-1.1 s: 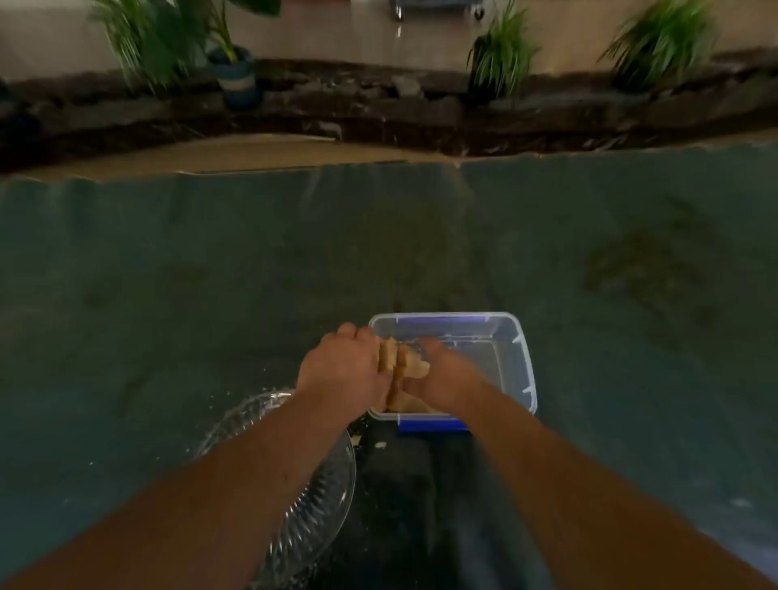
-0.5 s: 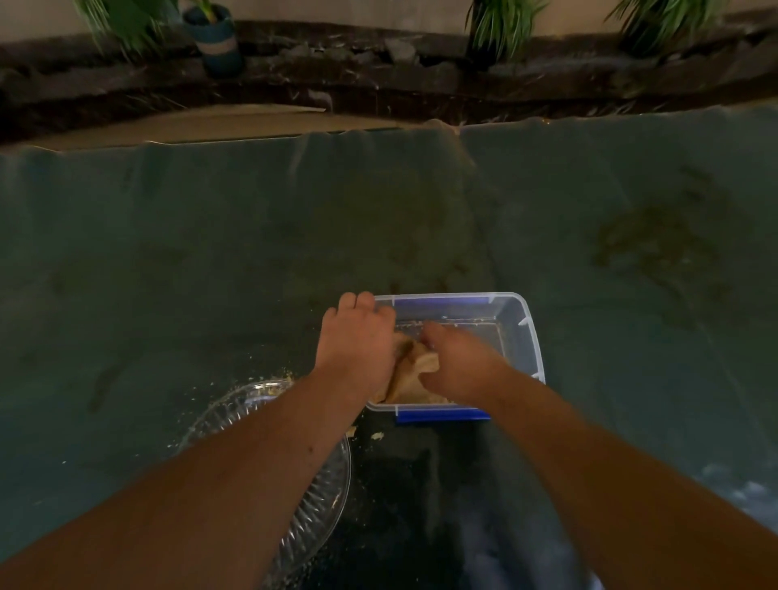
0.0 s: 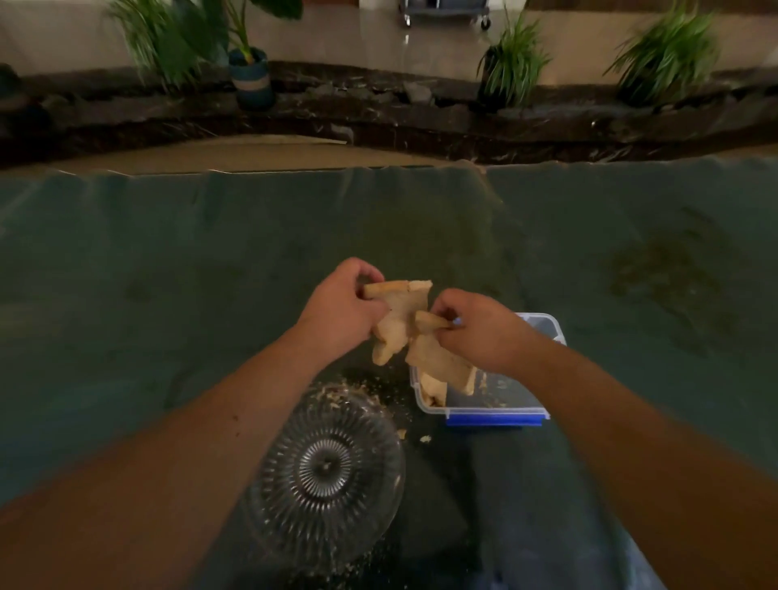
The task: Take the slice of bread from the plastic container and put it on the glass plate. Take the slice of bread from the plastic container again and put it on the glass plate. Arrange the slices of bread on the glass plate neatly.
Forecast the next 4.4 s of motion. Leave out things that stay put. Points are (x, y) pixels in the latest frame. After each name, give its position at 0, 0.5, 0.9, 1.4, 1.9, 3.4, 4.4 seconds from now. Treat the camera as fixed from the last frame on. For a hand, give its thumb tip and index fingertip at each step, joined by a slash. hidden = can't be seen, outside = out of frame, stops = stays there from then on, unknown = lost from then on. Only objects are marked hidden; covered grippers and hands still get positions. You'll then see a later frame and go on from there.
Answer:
slice of bread: (394, 314) (291, 439) (304, 438) (309, 439) (309, 439) (309, 439) (300, 432)
slice of bread: (442, 355) (366, 433) (360, 422) (364, 427) (364, 427) (364, 427) (355, 424)
slice of bread: hidden (424, 365) (424, 365) (424, 365) (435, 384) (289, 493) (274, 525)
slice of bread: (434, 388) (434, 388) (434, 388) (434, 388) (460, 380) (336, 481) (323, 518)
left hand: (380, 309)/(381, 285) (277, 429)/(281, 402) (302, 471)/(305, 434) (394, 355)/(390, 346) (446, 351)/(434, 328) (290, 472)/(289, 426) (308, 477)/(304, 447)
right hand: (437, 334)/(433, 325) (363, 417)/(352, 396) (339, 449)/(339, 424) (418, 337)/(427, 324) (450, 374)/(456, 369) (368, 454)/(358, 428) (353, 464)/(348, 435)

